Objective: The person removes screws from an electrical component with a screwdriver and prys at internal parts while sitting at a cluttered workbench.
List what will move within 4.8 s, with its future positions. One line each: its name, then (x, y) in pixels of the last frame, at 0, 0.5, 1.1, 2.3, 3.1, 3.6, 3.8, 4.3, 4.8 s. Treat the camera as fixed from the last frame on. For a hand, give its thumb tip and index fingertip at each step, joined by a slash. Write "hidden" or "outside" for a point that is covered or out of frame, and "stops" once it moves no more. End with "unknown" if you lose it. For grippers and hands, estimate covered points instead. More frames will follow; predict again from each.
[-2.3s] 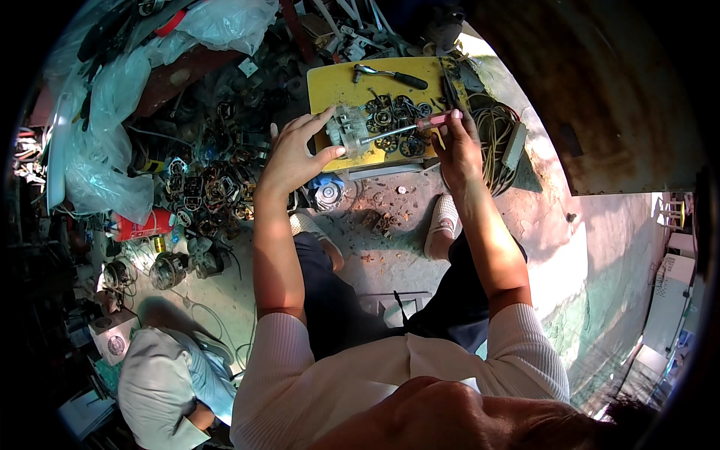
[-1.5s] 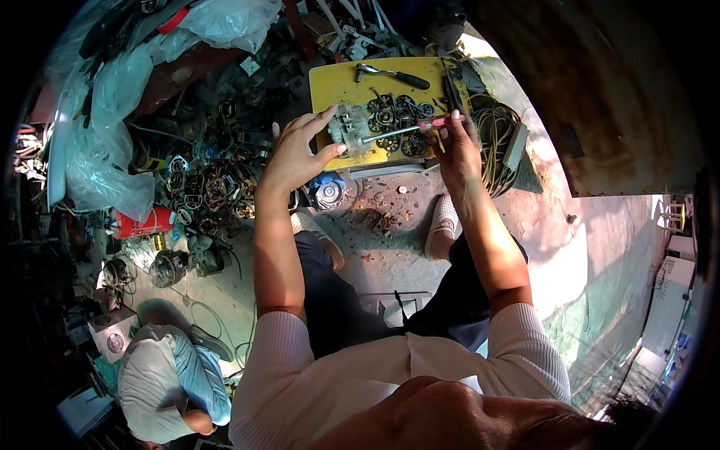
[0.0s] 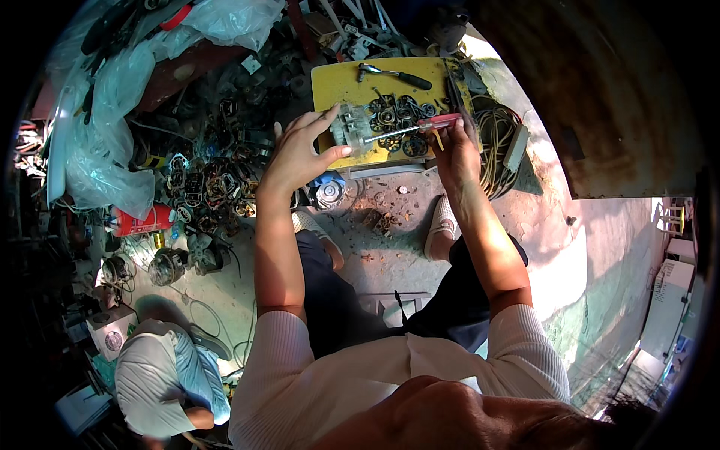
red-handled screwdriver: (416, 127) (417, 128) (417, 126) (416, 128) (448, 126) (514, 136) (522, 142) (540, 146) (545, 148)
silver metal alternator housing: (353, 129) (354, 130) hidden (354, 131) (394, 121) (474, 135) (483, 139) (498, 147) (500, 149)
right hand: (459, 117)/(456, 109) (459, 121)/(455, 110) (461, 117)/(458, 109) (460, 115)/(453, 111) (492, 120)/(488, 111) (549, 132)/(541, 122) (553, 137)/(547, 125) (566, 143)/(559, 131) (571, 146)/(562, 134)

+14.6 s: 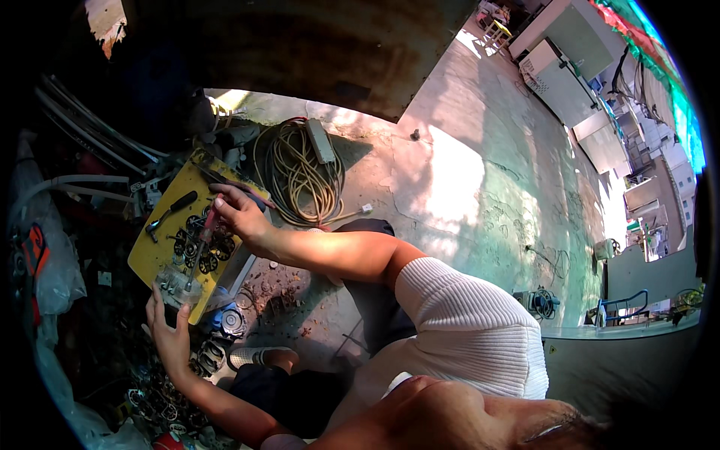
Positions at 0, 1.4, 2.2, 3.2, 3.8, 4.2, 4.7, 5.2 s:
red-handled screwdriver: (204, 241) (160, 359) (157, 359) (175, 377) (169, 301) (166, 285) (144, 301) (157, 315)
silver metal alternator housing: (178, 288) (145, 361) (148, 362) (148, 362) (151, 354) (154, 343) (154, 345) (145, 345)
left hand: (184, 307)/(154, 283) (156, 386)/(148, 386) (156, 389)/(150, 389) (171, 395)/(166, 390) (167, 377)/(128, 358) (170, 362)/(132, 343) (150, 360)/(135, 346) (127, 357)/(122, 342)
right hand: (217, 198)/(210, 187) (162, 370)/(152, 364) (157, 365)/(151, 362) (179, 387)/(169, 382) (146, 303)/(158, 298) (145, 262)/(157, 274) (147, 284)/(156, 285) (151, 287)/(158, 291)

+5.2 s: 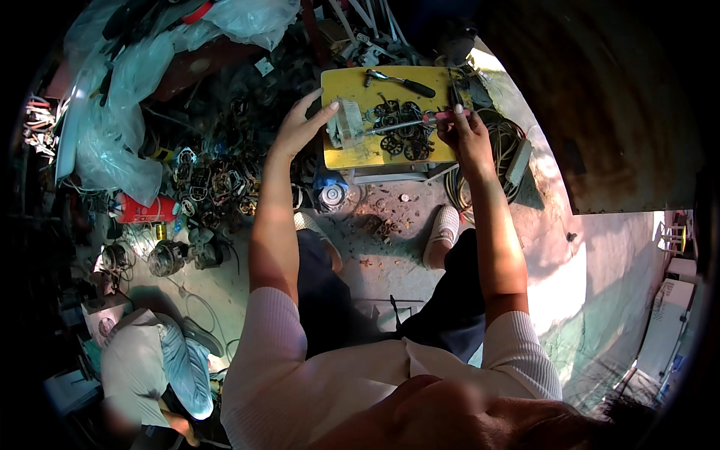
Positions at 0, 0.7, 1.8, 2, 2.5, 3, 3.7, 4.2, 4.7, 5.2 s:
red-handled screwdriver: (421, 121) (391, 123) stops
silver metal alternator housing: (345, 123) (326, 121) stops
left hand: (334, 106)/(324, 94) (320, 145)/(304, 108) (317, 139)/(304, 105) unknown
right hand: (459, 105)/(449, 114) (430, 106)/(417, 115) (429, 109)/(429, 102) stops

